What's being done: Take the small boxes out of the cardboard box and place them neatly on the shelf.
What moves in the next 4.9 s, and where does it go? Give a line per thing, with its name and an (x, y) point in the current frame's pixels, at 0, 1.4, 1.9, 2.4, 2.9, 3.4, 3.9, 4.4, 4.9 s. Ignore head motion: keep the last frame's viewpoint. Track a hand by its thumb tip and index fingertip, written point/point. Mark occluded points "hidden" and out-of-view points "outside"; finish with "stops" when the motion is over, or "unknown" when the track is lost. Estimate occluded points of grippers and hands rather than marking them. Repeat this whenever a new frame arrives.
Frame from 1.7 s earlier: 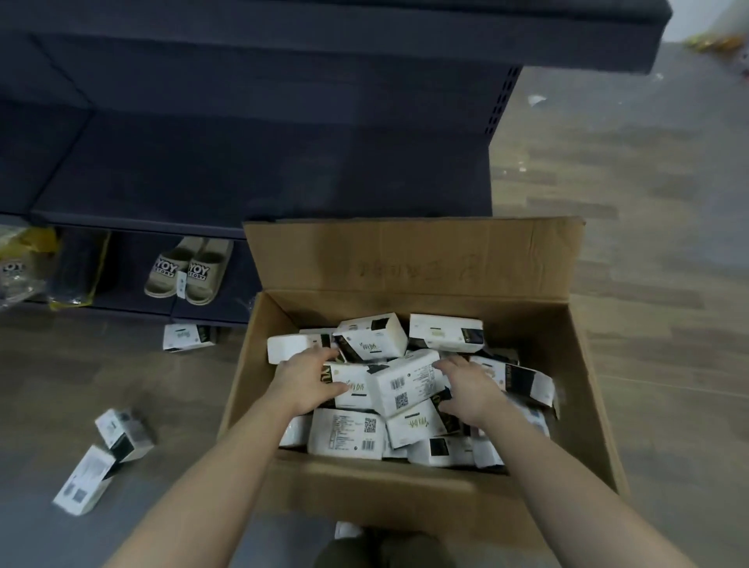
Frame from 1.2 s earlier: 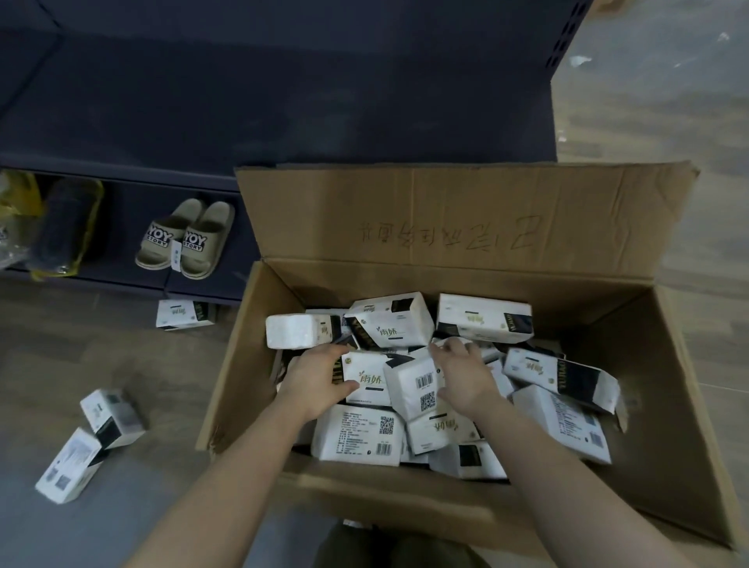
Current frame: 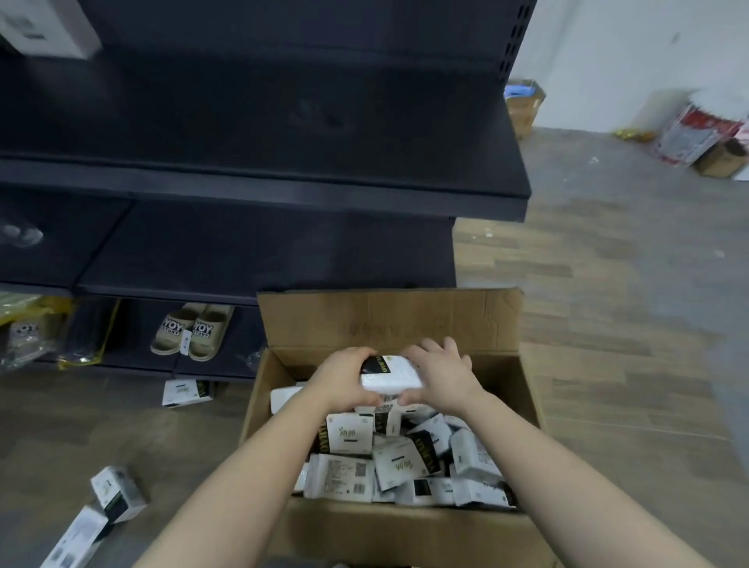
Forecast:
white and black tissue pack: (390, 374) (428, 352) (342, 329) (161, 341) (79, 214) (114, 132) (145, 80) (169, 52) (175, 41)
left hand: (382, 403)/(378, 351) (403, 362)/(400, 330) (279, 378)/(268, 304) (38, 373)/(46, 336) outside outside outside (46, 72)/(54, 42) (49, 82)/(58, 58)
right hand: (394, 398)/(398, 353) (447, 379)/(441, 333) (360, 352)/(362, 310) (94, 367)/(130, 306) outside (39, 127)/(48, 61) (91, 63)/(108, 15) (127, 37)/outside (130, 68)/outside

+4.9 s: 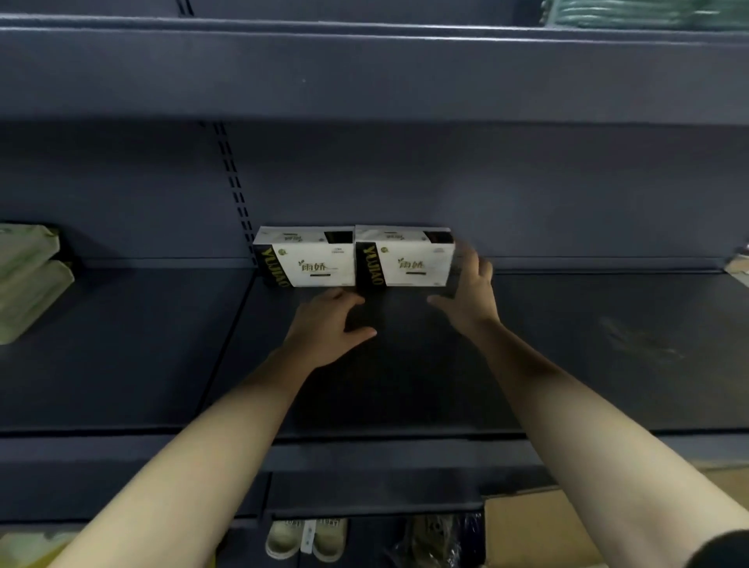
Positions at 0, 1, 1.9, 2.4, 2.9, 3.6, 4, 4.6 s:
left hand: (375, 331)/(362, 299) outside/(577, 549) outside outside outside outside outside outside
right hand: (431, 302)/(462, 242) outside outside outside outside outside outside outside

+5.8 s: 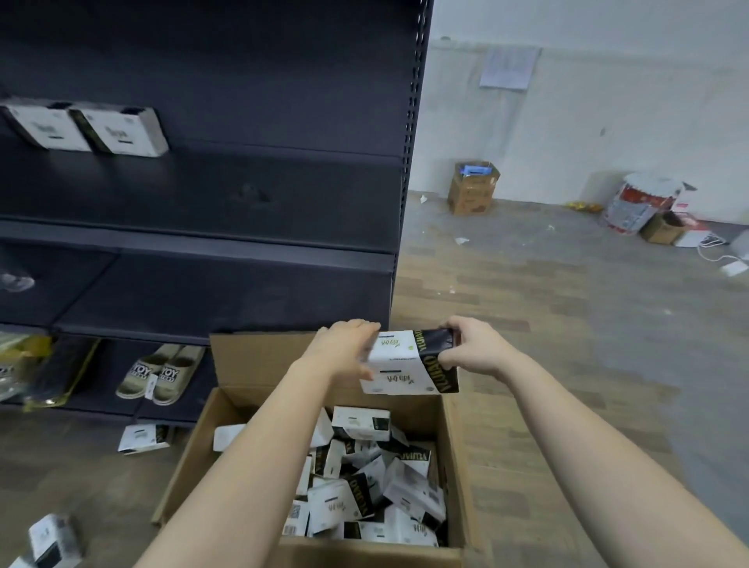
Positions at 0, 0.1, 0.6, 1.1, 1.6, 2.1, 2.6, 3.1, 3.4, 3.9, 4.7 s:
white and black tissue pack: (408, 362) (407, 359) (400, 307) (401, 319) (386, 335) (341, 333) (181, 373) (15, 395) (47, 334) (104, 225) (164, 164)
left hand: (374, 374)/(379, 319) (376, 372)/(381, 321) (385, 340)/(374, 323) (375, 315)/(310, 251) (353, 341)/(356, 307) (309, 341)/(306, 310) (134, 393)/(126, 356) outside outside outside/(4, 223) (91, 176)/(100, 160)
right hand: (442, 362)/(433, 338) (443, 360)/(434, 336) (420, 355)/(430, 329) (429, 339)/(437, 318) (415, 337)/(414, 303) (351, 338)/(351, 298) (178, 383)/(183, 331) outside/(22, 352) (34, 341)/(56, 294) (101, 225)/(120, 189) (164, 178)/(180, 140)

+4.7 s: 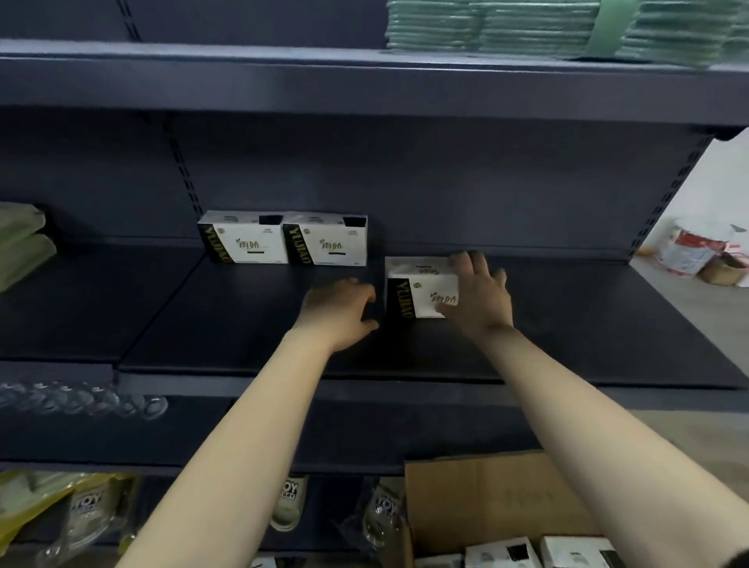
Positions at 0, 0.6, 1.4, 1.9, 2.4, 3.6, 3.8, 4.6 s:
white and black tissue pack: (428, 287) (404, 243) stops
left hand: (381, 317)/(376, 293) (361, 284)/(358, 267) (396, 321)/(390, 300) (456, 474)/(446, 427) outside outside outside outside
right hand: (437, 306)/(456, 261) (424, 257)/(426, 227) (442, 303)/(450, 273) (521, 445)/(525, 404) outside outside outside outside

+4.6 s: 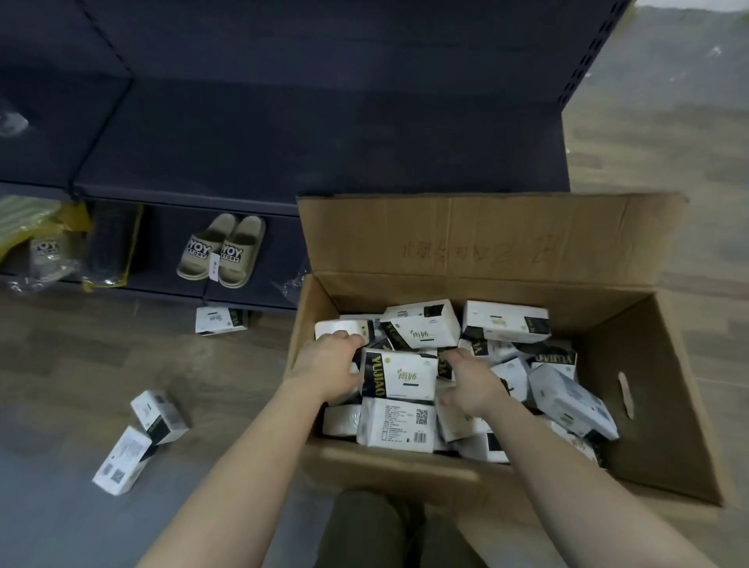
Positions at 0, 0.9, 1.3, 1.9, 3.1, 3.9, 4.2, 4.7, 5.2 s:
white and black tissue pack: (399, 375) (394, 374) (408, 354) (437, 253) (468, 195) (522, 69) outside outside outside
left hand: (360, 368)/(364, 336) (366, 378)/(364, 348) (373, 361)/(370, 324) (403, 250)/(395, 159) (406, 200)/(401, 104) (461, 75)/outside unknown
right hand: (444, 399)/(442, 357) (427, 404)/(423, 355) (451, 385)/(445, 331) (500, 297)/(498, 206) (524, 217)/(548, 118) (591, 91)/outside unknown

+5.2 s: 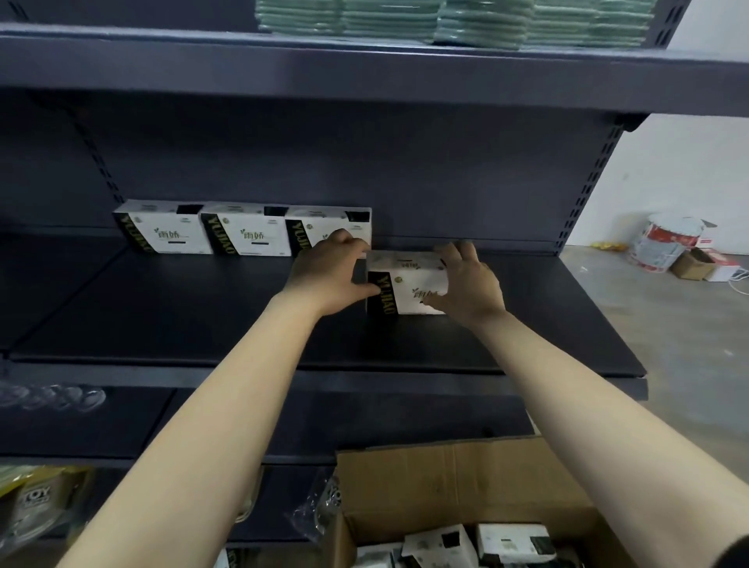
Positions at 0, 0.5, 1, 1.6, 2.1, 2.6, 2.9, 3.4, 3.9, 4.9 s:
white and black tissue pack: (411, 282) (410, 247) (409, 234) (412, 235) (412, 235) (412, 235) (412, 235) (412, 235) (412, 235) hidden
left hand: (381, 285)/(369, 241) (367, 290)/(358, 254) (357, 289)/(349, 254) (374, 305)/(367, 268) (467, 396)/(451, 343) (494, 543)/(469, 478) outside/(458, 513) outside/(517, 529) outside/(563, 561) outside/(494, 538)
right hand: (423, 299)/(436, 253) (426, 262)/(435, 228) (422, 247)/(428, 218) (417, 264)/(430, 221) (481, 368)/(496, 319) (542, 524)/(544, 462) outside/(549, 510) outside/(616, 545) outside/(653, 563) outside/(539, 527)

